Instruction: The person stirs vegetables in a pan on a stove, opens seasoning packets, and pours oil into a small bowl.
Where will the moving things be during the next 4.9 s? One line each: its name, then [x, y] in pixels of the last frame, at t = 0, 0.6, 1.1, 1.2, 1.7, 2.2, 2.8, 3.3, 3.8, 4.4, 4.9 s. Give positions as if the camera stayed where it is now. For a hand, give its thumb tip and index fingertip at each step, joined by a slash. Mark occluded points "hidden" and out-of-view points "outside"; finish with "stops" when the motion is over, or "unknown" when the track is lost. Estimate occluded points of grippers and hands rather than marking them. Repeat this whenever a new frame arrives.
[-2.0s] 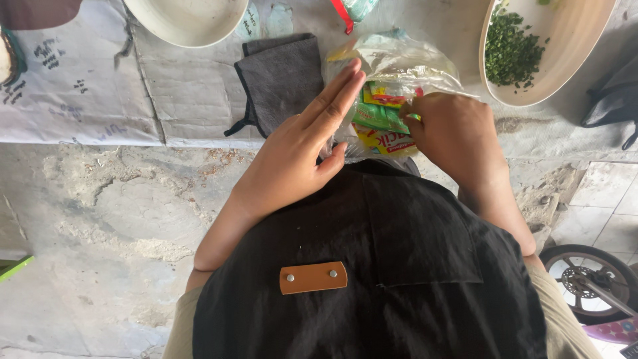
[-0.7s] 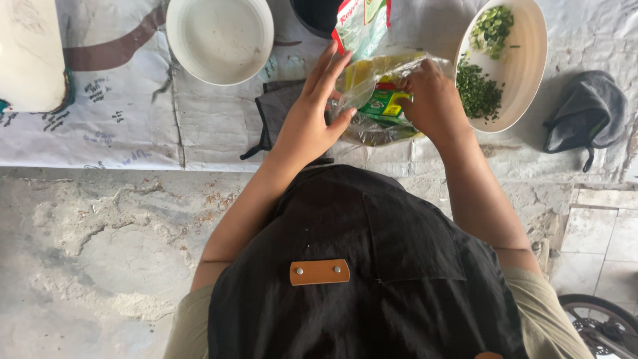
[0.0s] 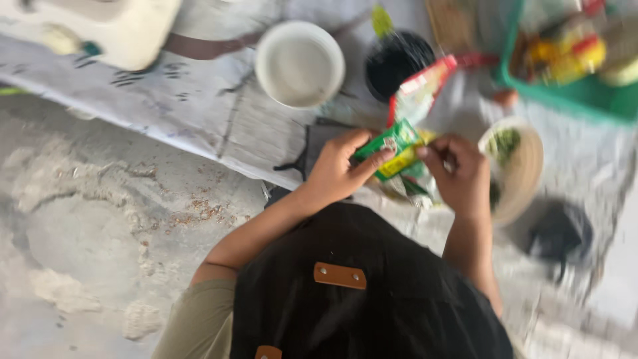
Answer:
green and yellow seasoning sachet: [391, 150] [347, 140] [240, 126] [228, 129] [240, 69] [198, 112] [202, 111] [206, 110] [166, 98] [179, 113] [178, 114]
left hand: [391, 156]/[386, 144] [334, 148]/[333, 140] [228, 128]/[216, 95] [222, 130]/[219, 115] [123, 101]/[122, 82] [133, 101]/[135, 86] [180, 114]/[174, 109] [179, 107]/[173, 104] [140, 82]/[147, 81] [167, 109]/[164, 102] [167, 107]/[165, 101]
right hand: [420, 151]/[430, 149] [368, 145]/[380, 149] [261, 122]/[270, 119] [234, 121]/[240, 117] [212, 77]/[218, 82] [231, 111]/[238, 110] [188, 110]/[191, 108] [221, 97]/[219, 109] [183, 74]/[185, 78] [174, 103]/[185, 101] [181, 102]/[184, 99]

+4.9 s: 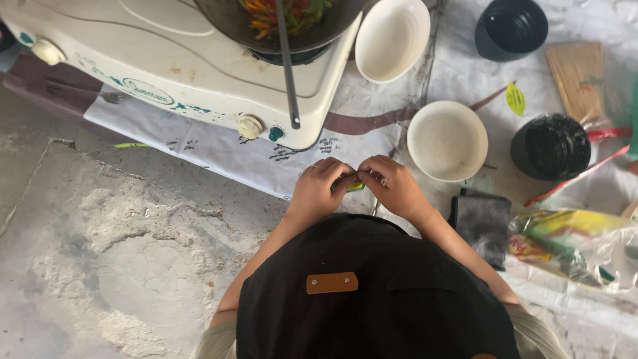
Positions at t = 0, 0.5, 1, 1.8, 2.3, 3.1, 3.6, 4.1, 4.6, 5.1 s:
clear plastic bag of seasoning packets: [573, 247] [573, 247] [573, 247] [565, 233] [634, 234] [595, 236] [579, 235] [543, 226] [533, 223] [533, 223]
green and yellow seasoning sachet: [353, 184] [340, 176] outside [586, 241] hidden hidden hidden hidden hidden hidden
left hand: [349, 179]/[349, 174] [343, 179]/[335, 169] [385, 186]/[390, 185] [534, 254]/[583, 247] [579, 244]/[569, 231] [561, 224]/[557, 219] [565, 240]/[584, 247] [517, 236]/[517, 235] [497, 252]/[496, 225] [507, 262]/[512, 245]
right hand: [361, 174]/[361, 171] [352, 177]/[350, 171] outside [557, 236]/[577, 210] outside [594, 256]/[598, 249] [563, 243]/[556, 233] [574, 214]/[580, 220] [529, 255]/[551, 234] outside

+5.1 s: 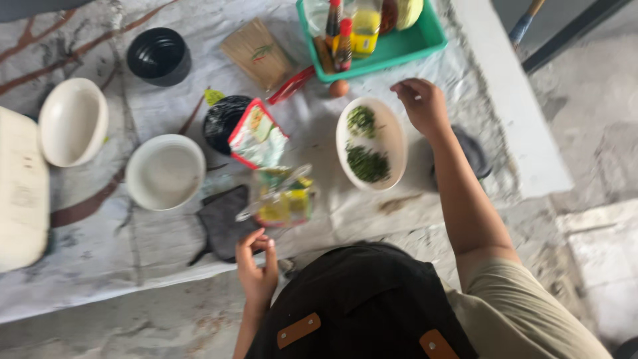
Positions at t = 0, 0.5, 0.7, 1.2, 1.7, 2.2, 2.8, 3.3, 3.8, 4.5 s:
clear plastic bag of seasoning packets: [282, 198] [282, 198] [282, 198] [286, 203] [380, 167] [408, 24] [392, 60] [392, 60] [392, 60] hidden
pale green cabbage wedge: [408, 12] [394, 1] [408, 10] outside outside outside hidden hidden hidden hidden
left hand: [274, 244]/[262, 230] [345, 209]/[334, 197] [349, 207]/[339, 196] [281, 209]/[265, 179] [380, 164]/[380, 142] [362, 227]/[355, 212] [157, 288]/[150, 285] [25, 290]/outside [51, 278]/[36, 283] [80, 273]/[55, 270]
right hand: [398, 92]/[395, 89] [376, 25]/[376, 22] [378, 23]/[378, 21] [405, 75]/[399, 69] [386, 157]/[362, 133] [434, 11]/outside [385, 24]/[378, 9] [46, 296]/[28, 295] outside outside

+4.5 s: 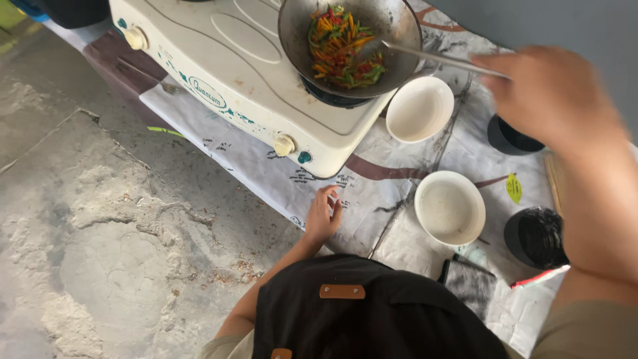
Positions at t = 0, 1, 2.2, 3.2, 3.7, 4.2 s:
long metal spatula: [439, 59] [441, 20] [373, 36] [358, 48] [410, 57] [377, 43]
left hand: [340, 203]/[335, 186] [345, 203]/[345, 193] [346, 203]/[347, 197] stops
right hand: [484, 84]/[473, 64] [488, 13]/[494, 11] [422, 20]/[421, 28] [396, 43]/[400, 50] [459, 55]/[455, 67] [416, 31]/[420, 30]

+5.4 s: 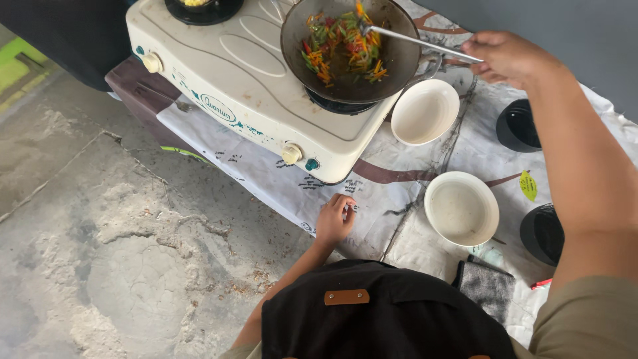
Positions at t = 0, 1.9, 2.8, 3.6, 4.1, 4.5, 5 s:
long metal spatula: [417, 41] [393, 39] [423, 23] [396, 15] [383, 5] outside [404, 59]
right hand: [466, 48]/[463, 53] [448, 23]/[450, 23] outside [429, 23]/[438, 12] unknown

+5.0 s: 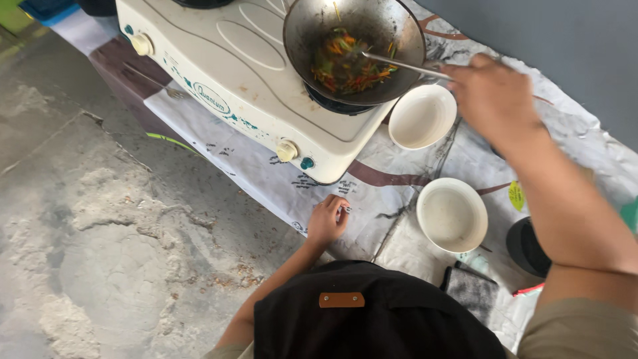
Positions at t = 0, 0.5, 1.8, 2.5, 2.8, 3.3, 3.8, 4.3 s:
long metal spatula: [404, 66] [431, 56] [425, 76] [404, 72] [396, 49] [447, 102] [379, 42] [425, 65]
right hand: [454, 83]/[448, 71] [495, 71]/[486, 58] [479, 98]/[477, 86] [454, 95]/[454, 85] [435, 86]/[435, 74] [504, 121]/[504, 110] [416, 69]/[414, 57] [469, 94]/[467, 84]

